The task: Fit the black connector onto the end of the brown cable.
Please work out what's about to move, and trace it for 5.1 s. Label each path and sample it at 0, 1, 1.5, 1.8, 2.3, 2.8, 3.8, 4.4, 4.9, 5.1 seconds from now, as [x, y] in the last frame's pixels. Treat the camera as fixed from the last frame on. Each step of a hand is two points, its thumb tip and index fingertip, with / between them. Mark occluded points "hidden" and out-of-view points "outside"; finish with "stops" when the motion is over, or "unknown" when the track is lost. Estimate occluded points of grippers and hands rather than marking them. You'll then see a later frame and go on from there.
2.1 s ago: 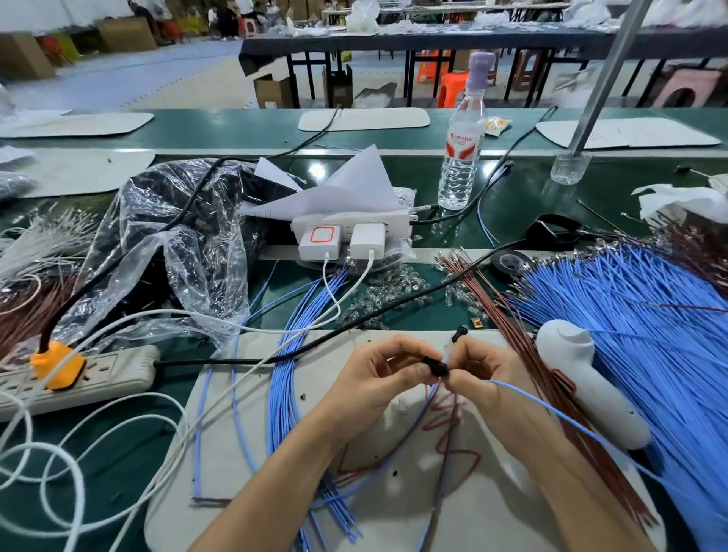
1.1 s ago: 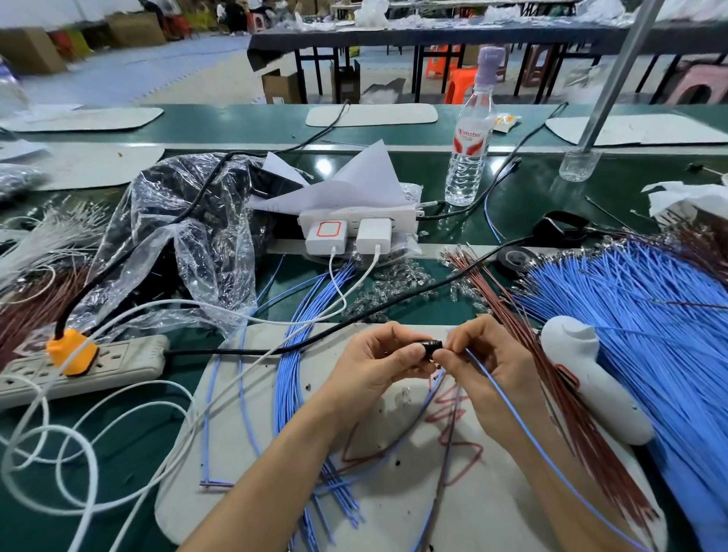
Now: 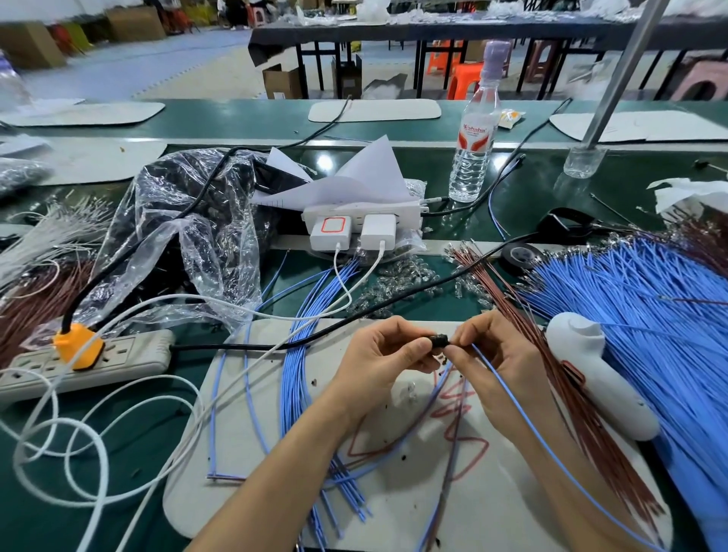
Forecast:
blue cable: [548, 450] [579, 451] [543, 466] [554, 446] [551, 445] [550, 450] [583, 399] [572, 424] [540, 441] [535, 446]
left hand: [426, 345]/[430, 339] [435, 346]/[434, 342] [427, 336]/[429, 334] [423, 333]/[428, 322] [432, 341]/[433, 330] [437, 350]/[436, 339] [425, 346]/[448, 344] [429, 346]/[448, 342] [434, 349]/[438, 337] [436, 353]/[439, 337]
right hand: [445, 348]/[460, 342] [448, 359]/[464, 358] [450, 358]/[464, 357] [452, 343]/[452, 333] [453, 333]/[449, 324] [450, 349]/[454, 347] [454, 364]/[454, 362] [444, 354]/[451, 351] [449, 344]/[451, 348] [451, 351]/[452, 349]

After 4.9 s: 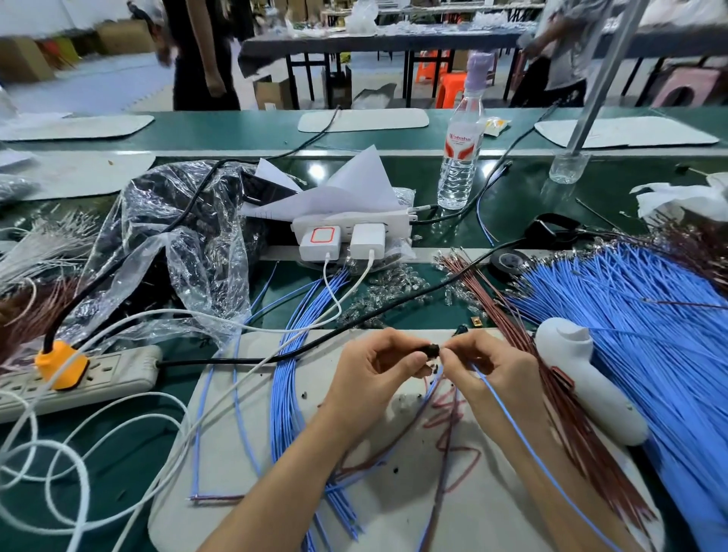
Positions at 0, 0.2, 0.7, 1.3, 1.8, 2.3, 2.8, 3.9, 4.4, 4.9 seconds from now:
small black connector: [430, 351] [432, 353] [435, 360] [429, 359] [383, 325] [415, 344] [413, 344] [408, 342] [419, 364] [430, 380]
blue cable: [531, 450] [527, 455] [531, 444] [569, 430] [560, 436] [570, 354] [557, 380] [546, 397] [537, 369] [536, 402]
left hand: [424, 358]/[427, 346] [426, 362]/[429, 346] [425, 361]/[433, 347] [419, 356]/[431, 337] [386, 325]/[397, 304] [420, 358]/[420, 337] [419, 353]/[417, 334] [414, 349]/[412, 334] [431, 370]/[434, 350] [440, 382]/[435, 377]
right hand: [439, 353]/[441, 357] [441, 360]/[442, 358] [438, 366]/[444, 367] [444, 378]/[443, 375] [445, 369]/[442, 357] [468, 335]/[470, 331] [455, 333]/[451, 326] [432, 353]/[440, 356] [416, 361]/[445, 375] [434, 334]/[416, 364]

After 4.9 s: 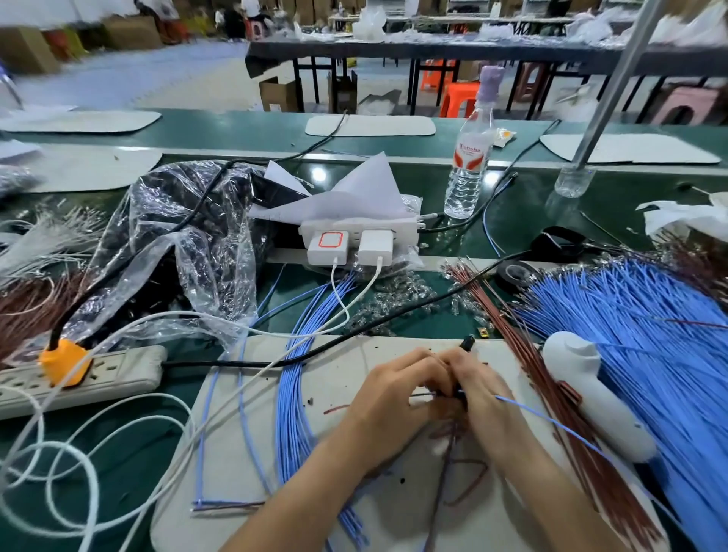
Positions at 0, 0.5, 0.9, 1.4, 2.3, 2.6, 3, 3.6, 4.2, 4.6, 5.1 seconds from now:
small black connector: [438, 390] [378, 320] [410, 335] [455, 355] [442, 357] [444, 358] [448, 360] [425, 349] [408, 335] [403, 334] [391, 328]
blue cable: [546, 418] [444, 332] [415, 319] [371, 323] [348, 313] [350, 311] [352, 310] [351, 303] [335, 300] [334, 300] [328, 296]
brown cable: hidden hidden hidden hidden hidden hidden hidden hidden hidden [542, 320] [403, 310]
left hand: [448, 393]/[444, 388] [357, 330]/[377, 327] [279, 314]/[303, 299] [442, 361]/[451, 328] [438, 365]/[443, 353] [434, 361]/[437, 353] [432, 364]/[437, 358] [431, 358]/[436, 343] [414, 343]/[419, 330] [409, 342]/[421, 334] [396, 335]/[411, 328]
right hand: [444, 345]/[425, 374] [488, 347]/[489, 337] [518, 332]/[532, 330] [447, 361]/[461, 352] [438, 366]/[439, 339] [439, 366]/[440, 347] [438, 366]/[447, 349] [464, 335]/[466, 333] [532, 338]/[530, 336] [538, 302]/[550, 317] [415, 336]/[411, 336]

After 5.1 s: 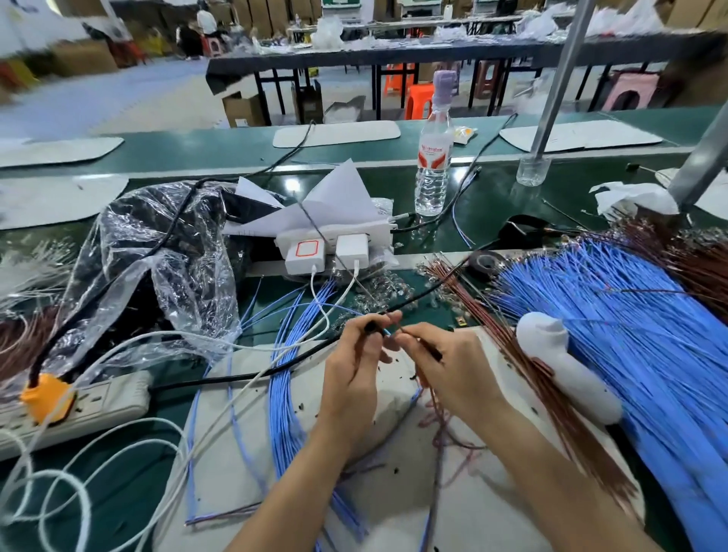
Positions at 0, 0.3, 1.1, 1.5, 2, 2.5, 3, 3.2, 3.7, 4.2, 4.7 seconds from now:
small black connector: [371, 328] [362, 322] [403, 345] [406, 347] [405, 345] [409, 347] [402, 342] [397, 338] [314, 309] [390, 337] [364, 319]
blue cable: [307, 304] [311, 302] [328, 293] [331, 293] [332, 292] [329, 291] [321, 291] [334, 302] [335, 287] [337, 301] [311, 288]
brown cable: [381, 310] [400, 350] [517, 280] [528, 357] [551, 366] [540, 394] [462, 425] [363, 382] [402, 323] [400, 341] [402, 387]
left hand: [376, 334]/[389, 326] [371, 326]/[380, 325] [406, 352]/[409, 337] [407, 352]/[413, 337] [406, 353]/[408, 338] [413, 354]/[415, 339] [407, 346]/[406, 331] [402, 344]/[397, 330] [316, 313]/[313, 305] [389, 340]/[395, 326] [368, 323]/[372, 310]
right hand: [395, 333]/[391, 333] [397, 362]/[400, 377] [476, 300]/[471, 295] [465, 306]/[459, 298] [471, 308]/[455, 297] [449, 321]/[437, 308] [407, 341]/[397, 316] [409, 349]/[401, 325] [458, 338]/[456, 334] [401, 349]/[407, 342] [394, 369]/[401, 362]

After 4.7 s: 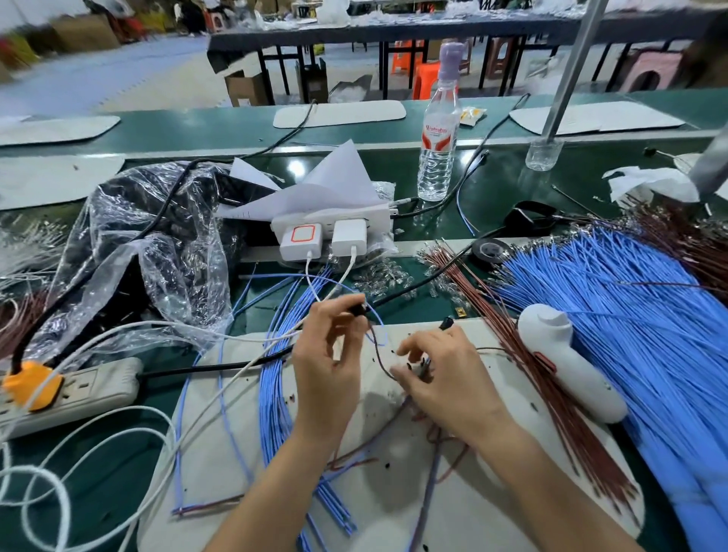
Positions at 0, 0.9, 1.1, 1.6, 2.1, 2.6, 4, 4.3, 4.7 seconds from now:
small black connector: [357, 308] [406, 338] [409, 338] [409, 338] [407, 339] [408, 340] [406, 341] [405, 339] [401, 332]
blue cable: [301, 275] [325, 276] [326, 278] [325, 276] [322, 274] [322, 278] [321, 293] [321, 293] [307, 291]
brown cable: [396, 379] [491, 346] [492, 345] [488, 343] [476, 332] [477, 333] [474, 329] [473, 325] [465, 327]
left hand: [361, 313]/[365, 299] [406, 338]/[404, 318] [408, 339]/[408, 321] [405, 338]/[405, 321] [403, 344]/[403, 324] [408, 341]/[407, 324] [401, 341]/[405, 322] [401, 339]/[406, 328] [404, 335]/[406, 324]
right hand: [389, 360]/[396, 352] [405, 346]/[396, 338] [406, 346]/[398, 337] [406, 340]/[395, 329] [417, 343]/[394, 337] [412, 338]/[404, 330] [399, 351]/[401, 330] [398, 347]/[400, 337] [396, 347]/[397, 342]

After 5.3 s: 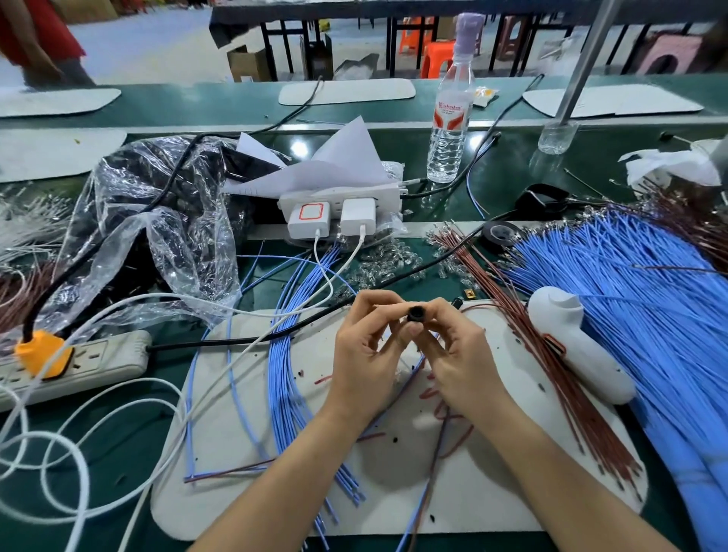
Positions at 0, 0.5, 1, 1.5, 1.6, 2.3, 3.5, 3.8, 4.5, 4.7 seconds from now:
small black connector: [416, 313] [420, 314] [420, 312] [421, 313] [404, 302] [407, 305] [424, 322] [423, 322] [399, 304] [396, 304]
blue cable: [316, 264] [318, 269] [317, 271] [317, 273] [316, 273] [410, 248] [460, 244] [460, 253] [450, 244] [453, 233]
left hand: [416, 319]/[419, 303] [410, 318]/[419, 303] [415, 317]/[422, 301] [410, 315]/[418, 300] [404, 308]/[415, 296] [412, 317]/[399, 270] [421, 321]/[421, 310] [420, 322]/[419, 309] [400, 312]/[401, 297] [401, 311]/[401, 296]
right hand: [404, 326]/[404, 323] [409, 325]/[408, 318] [405, 320]/[421, 324] [404, 322]/[412, 321] [402, 316]/[403, 318] [412, 317]/[411, 312] [416, 331]/[406, 318] [413, 330]/[405, 318] [434, 295]/[419, 282] [377, 257]/[367, 254]

